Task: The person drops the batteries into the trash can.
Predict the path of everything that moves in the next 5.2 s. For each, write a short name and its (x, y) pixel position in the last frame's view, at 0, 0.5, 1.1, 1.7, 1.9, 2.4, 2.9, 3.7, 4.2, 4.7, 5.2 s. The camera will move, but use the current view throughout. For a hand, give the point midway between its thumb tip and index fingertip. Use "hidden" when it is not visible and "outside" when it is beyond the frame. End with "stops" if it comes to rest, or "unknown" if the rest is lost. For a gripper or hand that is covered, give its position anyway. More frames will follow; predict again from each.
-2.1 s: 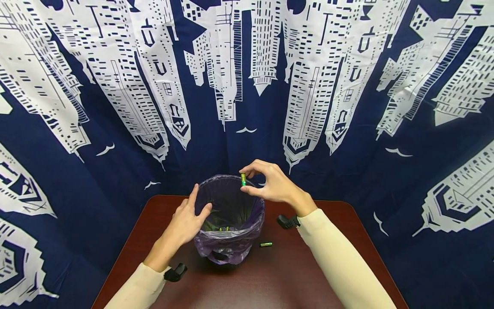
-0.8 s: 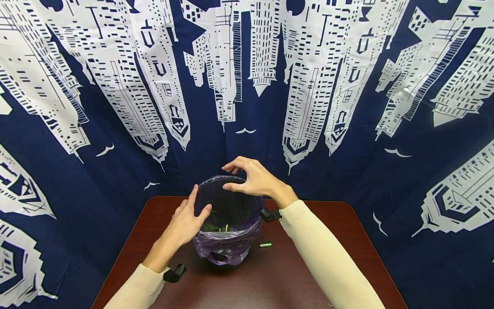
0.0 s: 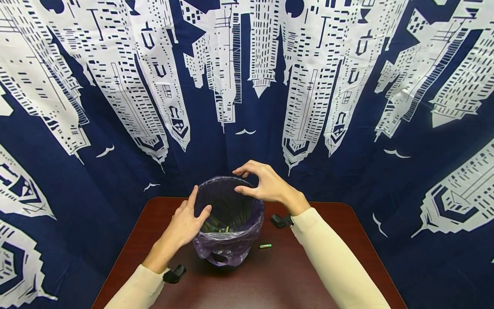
right hand: (240, 183) (255, 188) (270, 198) (278, 216) (278, 223) (274, 236) (269, 242) (269, 248) (271, 245) (272, 244) (274, 242)

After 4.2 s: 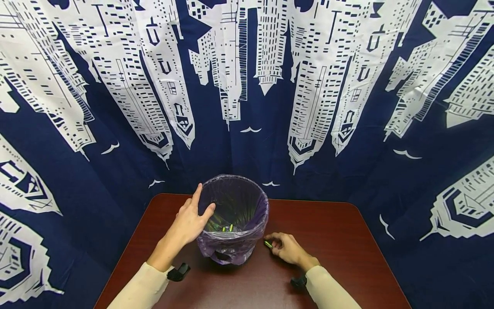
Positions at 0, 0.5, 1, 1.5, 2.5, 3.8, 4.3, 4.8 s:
green and black battery: (269, 245) (270, 242) (273, 240) (274, 237) (279, 227) (280, 209) (279, 201) (275, 191)
right hand: (275, 245) (277, 244) (279, 242) (279, 240) (283, 228) (282, 210) (282, 202) (278, 192)

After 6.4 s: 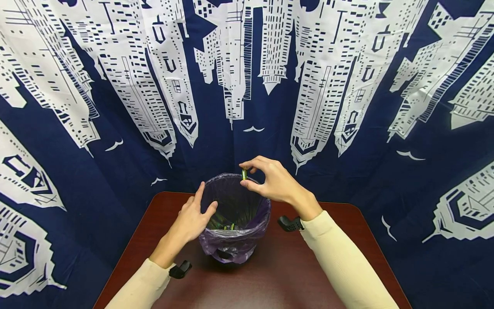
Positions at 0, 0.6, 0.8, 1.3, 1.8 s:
right hand: (246, 176) (251, 179) (254, 181) (267, 187) unknown

